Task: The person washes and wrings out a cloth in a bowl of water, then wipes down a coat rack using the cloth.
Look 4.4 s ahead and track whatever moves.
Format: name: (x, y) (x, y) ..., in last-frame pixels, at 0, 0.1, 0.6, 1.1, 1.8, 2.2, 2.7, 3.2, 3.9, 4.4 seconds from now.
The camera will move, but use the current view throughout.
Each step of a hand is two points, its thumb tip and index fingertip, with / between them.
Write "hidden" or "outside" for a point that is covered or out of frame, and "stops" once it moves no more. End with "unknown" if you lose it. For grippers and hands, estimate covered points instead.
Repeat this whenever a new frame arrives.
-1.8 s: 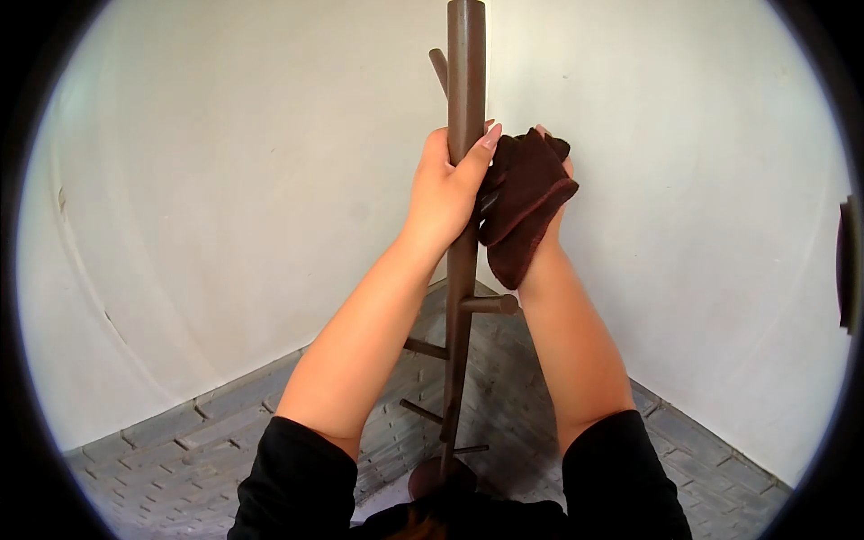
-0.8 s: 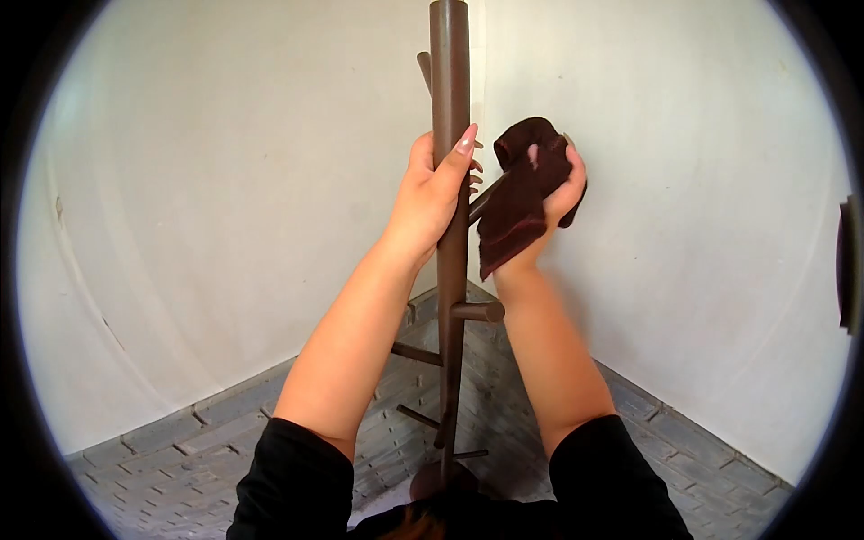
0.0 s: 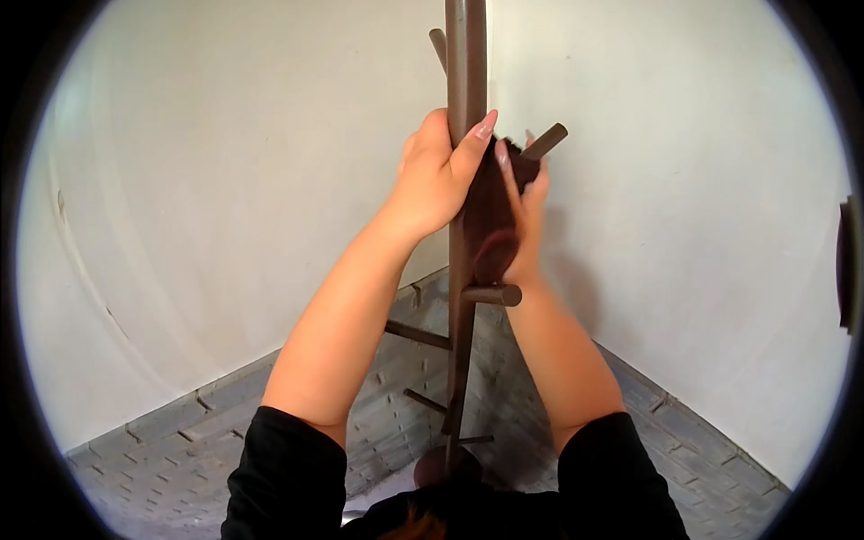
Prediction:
dark brown cloth: (494, 209) (509, 185) (539, 141) (513, 165) (461, 221) (464, 250) (530, 266) (476, 86) (466, 194) (457, 27)
left hand: (485, 120)/(470, 128) (485, 120)/(471, 129) (481, 124)/(468, 127) (470, 130)/(462, 125) (404, 188)/(419, 174) (439, 233)/(449, 231) (435, 234)/(430, 213) (454, 237)/(443, 210) (479, 263)/(469, 246) (478, 269)/(461, 256)
right hand: (499, 153)/(506, 139) (516, 132)/(539, 116) (517, 112)/(569, 116) (501, 162)/(494, 149) (444, 206)/(447, 193) (460, 233)/(456, 219) (579, 246)/(524, 238) (446, 110)/(438, 47) (459, 203)/(436, 168) (446, 49)/outside

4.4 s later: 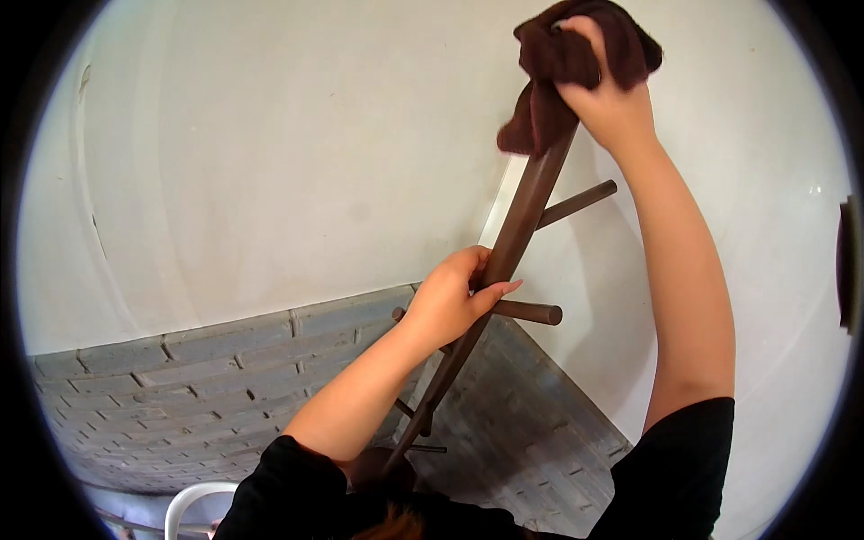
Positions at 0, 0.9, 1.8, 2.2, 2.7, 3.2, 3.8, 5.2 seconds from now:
dark brown cloth: (574, 61) (639, 146) (504, 277) (462, 337) (507, 316) (559, 320) (523, 323) (530, 238)
left hand: (507, 287)/(491, 270) (509, 290)/(495, 270) (566, 171)/(539, 105) (555, 161)/(532, 106) (561, 166)/(535, 111) (564, 168)/(539, 111) (557, 162)/(538, 112) (559, 161)/(538, 112)
right hand: (555, 75)/(563, 27) (661, 120)/(649, 103) (492, 268)/(485, 256) (434, 335)/(475, 299) (490, 299)/(504, 286) (548, 301)/(557, 282) (469, 309)/(509, 289) (524, 222)/(505, 197)

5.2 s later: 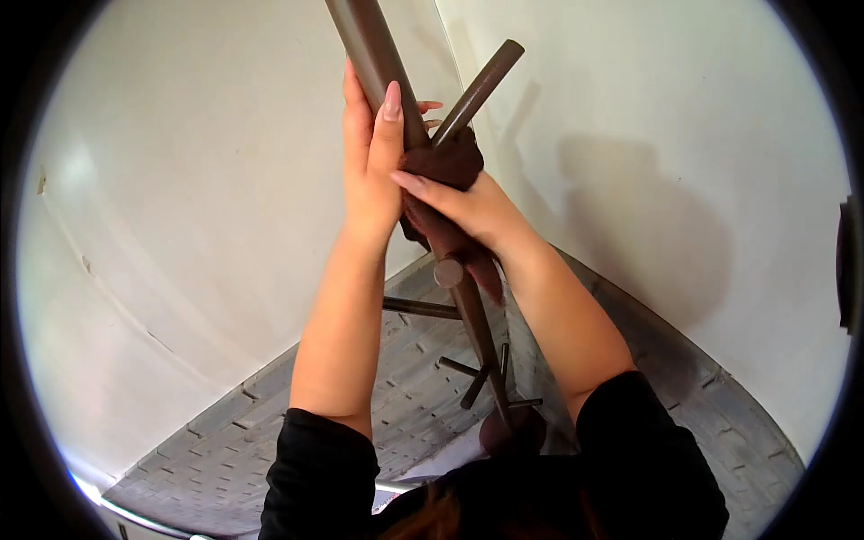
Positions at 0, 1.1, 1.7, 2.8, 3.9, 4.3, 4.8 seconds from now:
dark brown cloth: (445, 175) (484, 294) (481, 300) (505, 281) (378, 360) (352, 309) (404, 300)
left hand: (387, 87)/(361, 50) (400, 94)/(379, 52) (394, 101)/(359, 53) (401, 106)/(366, 61) (329, 342)/(342, 322) (355, 324)/(349, 286) (445, 301)/(372, 290)
right hand: (405, 170)/(405, 146) (455, 298)/(467, 244) (452, 300)/(462, 270) (489, 271)/(488, 261) (480, 416)/(453, 363) (447, 333)/(465, 287) (463, 342)/(479, 284)

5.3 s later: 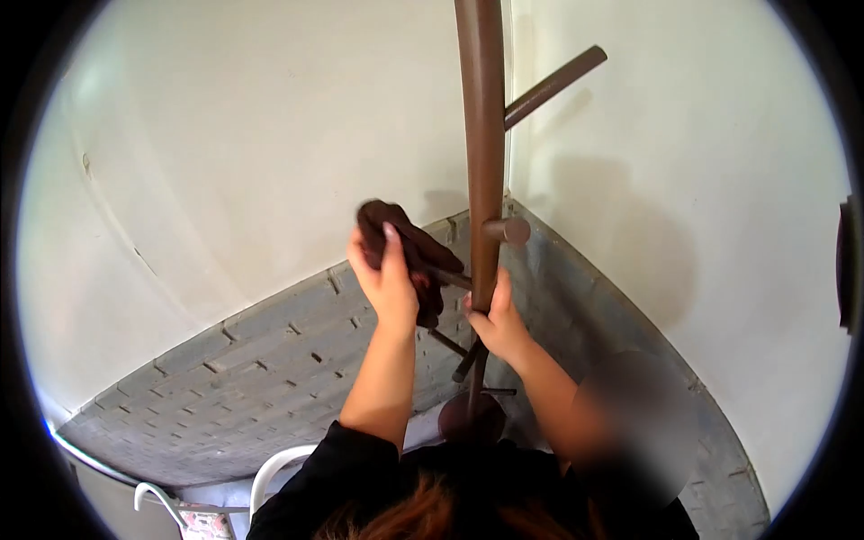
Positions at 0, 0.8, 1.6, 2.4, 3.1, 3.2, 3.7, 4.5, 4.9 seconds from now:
dark brown cloth: (409, 250) (432, 277) (429, 271) (415, 272) (307, 237) (286, 240) (479, 272) (511, 359) (524, 383)
left hand: (385, 227)/(368, 219) (467, 318)/(463, 255) (474, 301)/(464, 272) (453, 268)/(455, 259) (267, 207)/(298, 197) (235, 274)/(259, 218) (516, 272)/(502, 241) (485, 349)/(511, 333) (522, 353)/(559, 311)
right hand: (470, 312)/(488, 260) (481, 322)/(500, 259) (480, 323)/(491, 263) (475, 314)/(489, 264) (476, 318)/(498, 262) (473, 318)/(493, 264) (469, 341)/(474, 305) (519, 402)/(528, 385) (496, 407)/(545, 359)

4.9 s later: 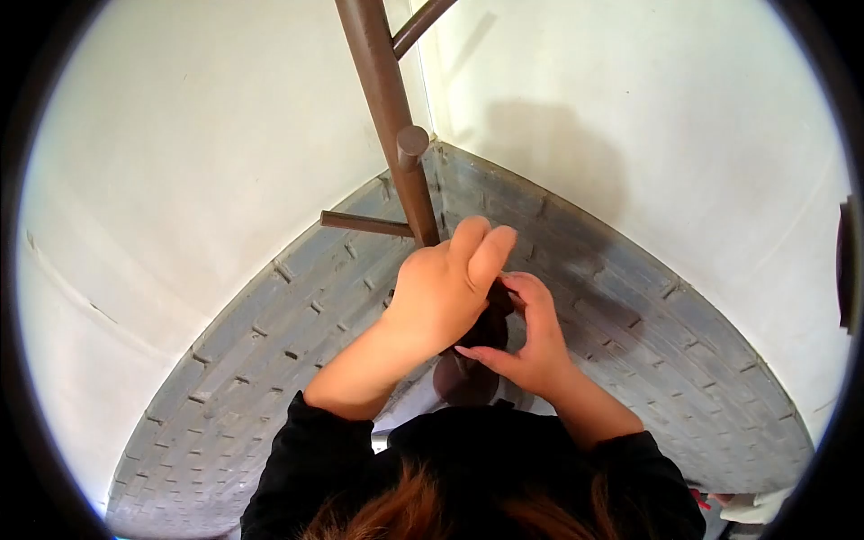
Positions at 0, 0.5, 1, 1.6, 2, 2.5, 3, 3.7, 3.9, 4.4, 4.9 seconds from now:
dark brown cloth: (490, 319) (487, 303) (515, 252) (508, 253) (433, 242) (430, 267) (423, 262) (428, 262) (429, 270) (426, 266) (425, 243)
left hand: (481, 288)/(505, 231) (465, 303)/(480, 248) (482, 260)/(488, 232) (375, 201)/(342, 156) (431, 176)/(401, 132) (425, 175)/(398, 130) (419, 176)/(393, 127) (422, 179)/(395, 128) (422, 178)/(395, 128) (418, 179)/(389, 129) (429, 180)/(398, 132)
right hand: (469, 352)/(505, 287) (485, 321)/(484, 301) (533, 264)/(540, 235) (503, 263)/(509, 223) (408, 257)/(458, 203) (423, 286)/(440, 242) (405, 275)/(422, 233) (414, 277)/(431, 237) (417, 282)/(432, 246) (421, 278)/(432, 236) (414, 254)/(429, 213)

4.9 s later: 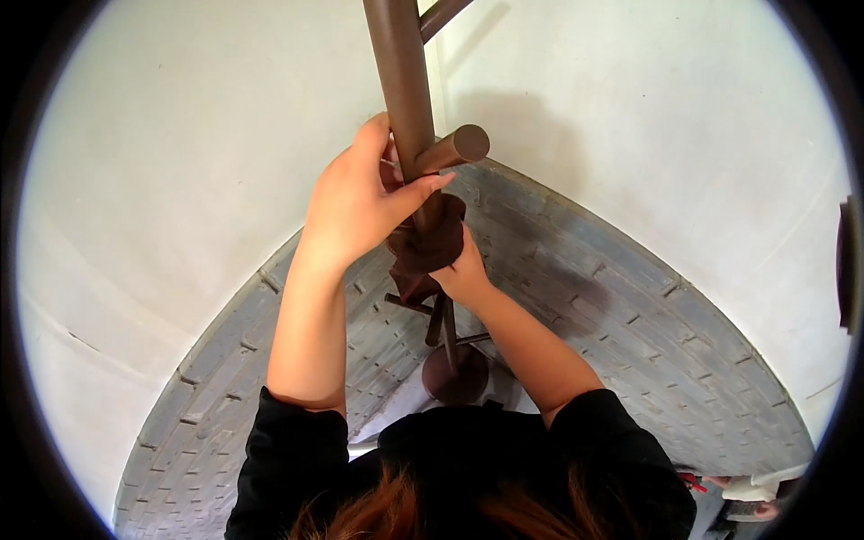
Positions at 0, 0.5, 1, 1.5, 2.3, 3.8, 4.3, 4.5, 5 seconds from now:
dark brown cloth: (427, 247) (494, 260) (460, 324) (424, 325) (552, 303) (423, 267) (432, 279) (434, 287) (434, 266)
left hand: (442, 183)/(405, 128) (429, 183)/(395, 129) (442, 185)/(407, 131) (432, 187)/(395, 131) (336, 261)/(278, 254) (435, 249)/(437, 224) (433, 245)/(439, 222) (433, 242)/(439, 224) (448, 243)/(450, 230)
right hand: (417, 260)/(430, 215) (476, 289)/(474, 260) (442, 336)/(441, 304) (408, 336)/(405, 308) (512, 288)/(517, 276) (414, 264)/(430, 225) (416, 285)/(430, 246) (422, 298)/(433, 258) (410, 258)/(423, 224)

